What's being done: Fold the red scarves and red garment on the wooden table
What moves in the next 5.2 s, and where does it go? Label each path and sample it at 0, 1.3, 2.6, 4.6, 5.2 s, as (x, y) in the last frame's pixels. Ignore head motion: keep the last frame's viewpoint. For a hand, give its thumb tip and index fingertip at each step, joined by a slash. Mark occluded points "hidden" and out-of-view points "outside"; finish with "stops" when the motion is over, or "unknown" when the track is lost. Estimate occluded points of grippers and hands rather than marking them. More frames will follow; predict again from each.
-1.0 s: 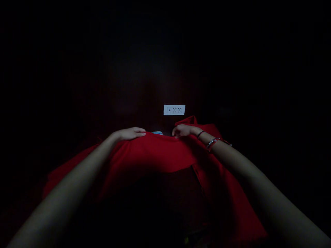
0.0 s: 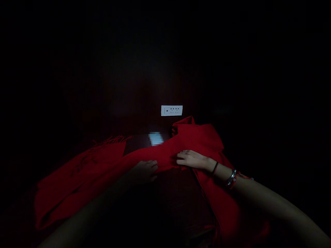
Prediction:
red fringed scarf: (150, 156) (157, 141) (156, 152) (156, 156) (152, 153)
left hand: (155, 173)/(158, 172) (143, 139)/(142, 138) (147, 153)/(147, 153) unknown

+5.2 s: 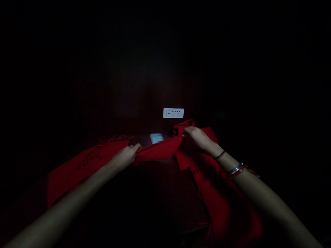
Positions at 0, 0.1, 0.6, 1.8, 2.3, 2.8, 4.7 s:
red fringed scarf: (153, 152) (152, 150) (146, 145) (148, 146) (144, 147) (140, 153) (143, 162)
left hand: (135, 154)/(140, 152) (134, 151)/(138, 149) (115, 148)/(119, 142) (126, 150)/(126, 150) (117, 138)/(114, 139) unknown
right hand: (183, 135)/(184, 136) (184, 129)/(184, 130) (190, 115)/(189, 116) (200, 116)/(199, 117) (202, 111)/(200, 111) (200, 116)/(198, 116) (179, 156)/(178, 157)

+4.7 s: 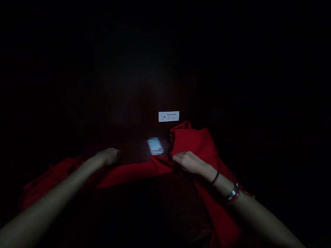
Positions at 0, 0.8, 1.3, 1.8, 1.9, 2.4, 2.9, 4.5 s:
red fringed scarf: (140, 170) (144, 171) (153, 159) (154, 169) (154, 167) (150, 157) (149, 169) (141, 159)
right hand: (177, 161)/(176, 162) (193, 134)/(190, 134) (201, 130)/(200, 131) (188, 135)/(184, 135) (186, 138)/(182, 139) (192, 127)/(192, 130) (193, 130)/(192, 132) (196, 127)/(195, 128)

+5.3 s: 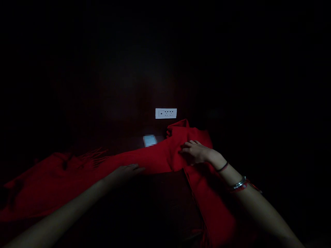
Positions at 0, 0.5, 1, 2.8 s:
red fringed scarf: (142, 160) (141, 158) (139, 162) (151, 163)
left hand: (130, 174)/(144, 169) (124, 160)/(130, 156) (126, 167)/(127, 170) (156, 141)/(157, 137)
right hand: (192, 165)/(180, 153) (196, 143)/(191, 143) (163, 176)/(159, 165) (178, 156)/(169, 150)

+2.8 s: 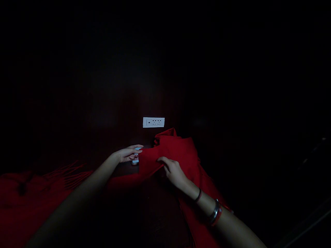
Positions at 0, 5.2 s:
red fringed scarf: (137, 177) (118, 188)
left hand: (143, 152)/(144, 148) (110, 208)/(114, 210)
right hand: (166, 167)/(156, 162) (132, 201)/(133, 203)

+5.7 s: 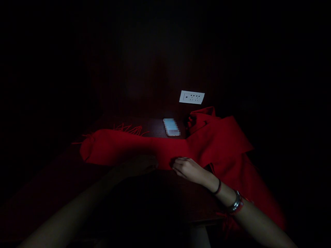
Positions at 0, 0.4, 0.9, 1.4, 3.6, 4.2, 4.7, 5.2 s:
red fringed scarf: (161, 152) (162, 152) (157, 151) (150, 155) (153, 138) (154, 153) (153, 153) (153, 149)
left hand: (155, 168)/(158, 168) (154, 169)/(155, 168) (143, 160)/(144, 147) (98, 139)/(92, 136) (84, 132)/(85, 125) (81, 157)/(93, 138) (92, 140)/(85, 138) (96, 132)/(79, 125)
right hand: (175, 170)/(174, 170) (176, 171)/(174, 171) (169, 166)/(164, 156) (145, 141)/(144, 139) (144, 130)/(142, 131) (139, 153)/(135, 156) (145, 142)/(143, 140) (145, 133)/(145, 126)

